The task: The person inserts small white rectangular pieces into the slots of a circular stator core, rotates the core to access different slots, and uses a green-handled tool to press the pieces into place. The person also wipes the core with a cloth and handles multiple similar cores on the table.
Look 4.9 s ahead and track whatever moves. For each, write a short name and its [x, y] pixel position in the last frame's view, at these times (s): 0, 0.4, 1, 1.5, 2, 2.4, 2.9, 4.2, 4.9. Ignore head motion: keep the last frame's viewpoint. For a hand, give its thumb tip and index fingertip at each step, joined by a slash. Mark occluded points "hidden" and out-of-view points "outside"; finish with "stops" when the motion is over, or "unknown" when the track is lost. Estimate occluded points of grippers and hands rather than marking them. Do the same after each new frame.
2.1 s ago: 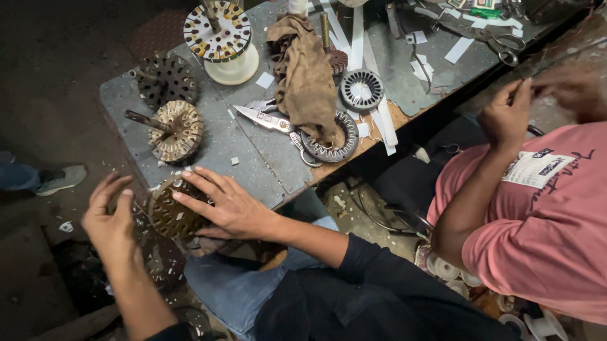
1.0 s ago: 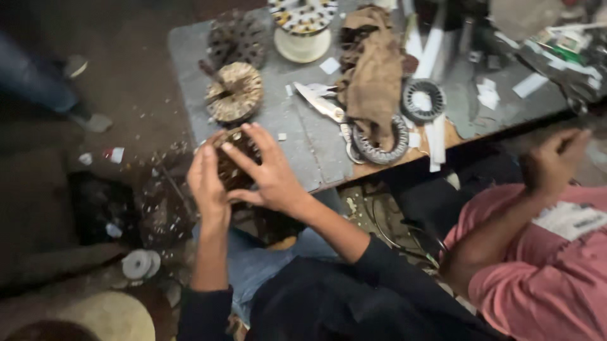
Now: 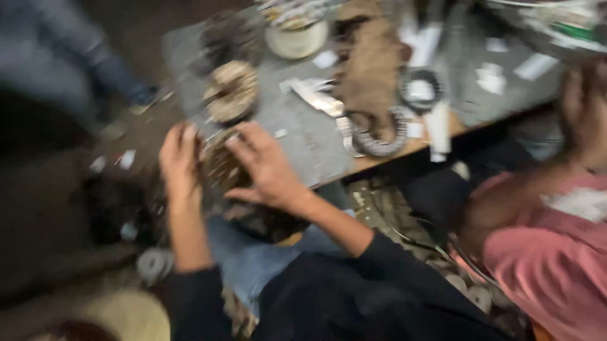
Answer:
dark brown slotted stator core: [224, 163] [234, 155] [232, 156] [237, 143] [234, 151] [236, 153] [235, 155] [230, 161] [229, 163]
left hand: [190, 131]/[195, 125] [204, 123]/[227, 123] [227, 124]/[234, 115] [213, 100]/[212, 87] [215, 130]/[227, 126] [214, 134]/[223, 131] [210, 141]/[213, 129] [201, 151]/[214, 141] [200, 152]/[217, 144]
right hand: [229, 195]/[231, 141] [232, 191]/[242, 131] [233, 184]/[231, 130] [229, 173]/[243, 113] [236, 189]/[237, 133] [237, 187]/[230, 136] [237, 187]/[236, 134] [235, 194]/[227, 149] [234, 195]/[231, 147]

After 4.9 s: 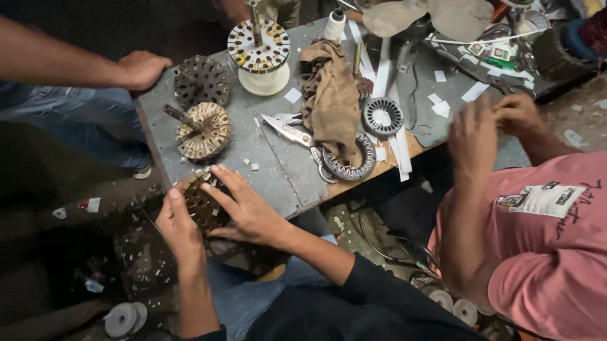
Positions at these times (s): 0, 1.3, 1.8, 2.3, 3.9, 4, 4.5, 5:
dark brown slotted stator core: [204, 201] [208, 188] [208, 186] [204, 195] [205, 195] [204, 196] [203, 199] [214, 180]
green-handled screwdriver: [500, 63] [500, 63] [500, 63] [500, 63] [500, 63] [500, 63] [486, 56] [417, 91]
left hand: [173, 192]/[191, 182] [186, 179]/[197, 169] [185, 183]/[192, 169] [173, 197]/[183, 183] [195, 195]/[176, 193] [195, 197]/[174, 194] [195, 203]/[174, 198] [195, 187]/[186, 174]
right hand: [211, 233]/[205, 184] [216, 223]/[209, 179] [221, 221]/[206, 180] [213, 234]/[204, 189] [530, 45]/[529, 21] [512, 53]/[509, 34] [477, 64]/[484, 55] [450, 118]/[456, 104]

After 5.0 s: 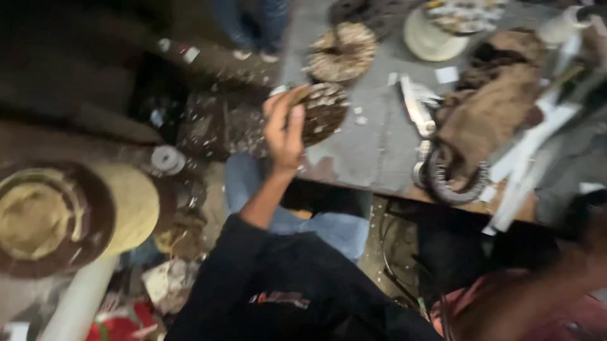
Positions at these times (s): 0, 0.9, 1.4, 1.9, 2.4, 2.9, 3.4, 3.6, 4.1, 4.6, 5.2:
dark brown slotted stator core: [319, 114] [312, 114] [314, 114] [313, 114] [331, 108] [327, 112] stops
green-handled screwdriver: [585, 166] [309, 128] [309, 125] [306, 120] [320, 138] [333, 155] [346, 171] [317, 183] [343, 147] [331, 123] [358, 138]
left hand: [299, 109]/[299, 92] [299, 113]/[301, 97] [300, 115]/[302, 100] [299, 117]/[301, 100] [305, 127]/[308, 99] [313, 129]/[313, 102] [316, 112]/[316, 94] [314, 113]/[316, 95] [314, 113]/[312, 94] [316, 114]/[313, 94] [314, 103]/[318, 85]
right hand: [581, 213]/[603, 204] [322, 149]/[314, 111] [317, 136]/[316, 109] [316, 146]/[314, 112] [289, 134]/[294, 135] [311, 129]/[311, 122] [339, 166]/[344, 142] [318, 178]/[320, 156] [339, 149]/[343, 123] [331, 136]/[331, 111] [353, 136]/[353, 112]

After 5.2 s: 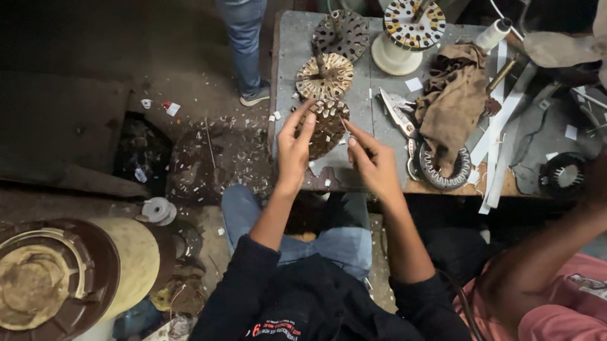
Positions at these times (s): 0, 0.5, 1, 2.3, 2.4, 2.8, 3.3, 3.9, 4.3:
green-handled screwdriver: [357, 142] [342, 135] [334, 128] [336, 139] [333, 137] [329, 139] [337, 130] [333, 104] [340, 120]
left hand: [312, 119]/[312, 104] [310, 118]/[315, 107] [309, 119]/[313, 109] [309, 123]/[310, 110] [309, 123]/[309, 109] [309, 124]/[309, 112] [307, 126]/[306, 112] stops
right hand: [350, 143]/[346, 123] [335, 133]/[332, 113] [323, 118]/[328, 106] [337, 147]/[333, 123] [334, 144]/[331, 121] [330, 148]/[324, 126] [349, 144]/[331, 122] [349, 115]/[352, 119] [346, 124]/[338, 118]

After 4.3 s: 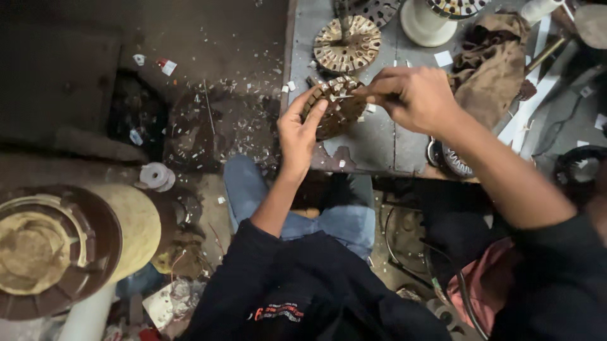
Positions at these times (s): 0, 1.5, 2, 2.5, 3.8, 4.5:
green-handled screwdriver: [363, 96] [351, 114] [355, 132] [347, 176] [352, 114] [370, 102]
left hand: [324, 103]/[322, 87] [330, 99]/[323, 82] [334, 110]/[321, 80] [296, 87]/[321, 78] [325, 95]/[323, 79] [328, 95]/[324, 81]
right hand: [370, 101]/[360, 93] [358, 124]/[355, 106] [356, 143]/[354, 124] [339, 179]/[337, 160] [351, 133]/[351, 102] [373, 109]/[364, 96]

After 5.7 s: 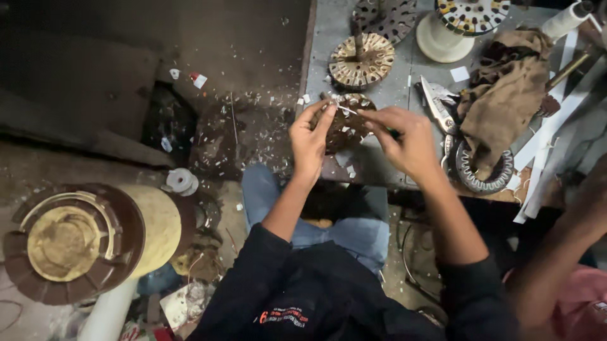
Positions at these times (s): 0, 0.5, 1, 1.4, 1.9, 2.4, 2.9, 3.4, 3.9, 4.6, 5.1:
green-handled screwdriver: [370, 119] [373, 134] [366, 122] [377, 141] [371, 126] [354, 121] [366, 129] [349, 123] [362, 142] [369, 140] [358, 126]
left hand: [330, 110]/[331, 103] [334, 110]/[335, 96] [345, 115]/[337, 100] [338, 123]/[331, 89] [342, 101]/[349, 96] [333, 106]/[342, 89] [334, 105]/[344, 101] [334, 108]/[342, 86] [329, 109]/[338, 97] [343, 100]/[343, 100] [337, 108]/[340, 94]
right hand: [372, 129]/[365, 116] [373, 138]/[371, 123] [375, 138]/[366, 119] [376, 146]/[373, 133] [370, 138]/[373, 115] [357, 149]/[356, 116] [364, 145]/[367, 123] [352, 154]/[352, 117] [363, 163]/[365, 140] [364, 146]/[369, 126] [362, 147]/[361, 124]

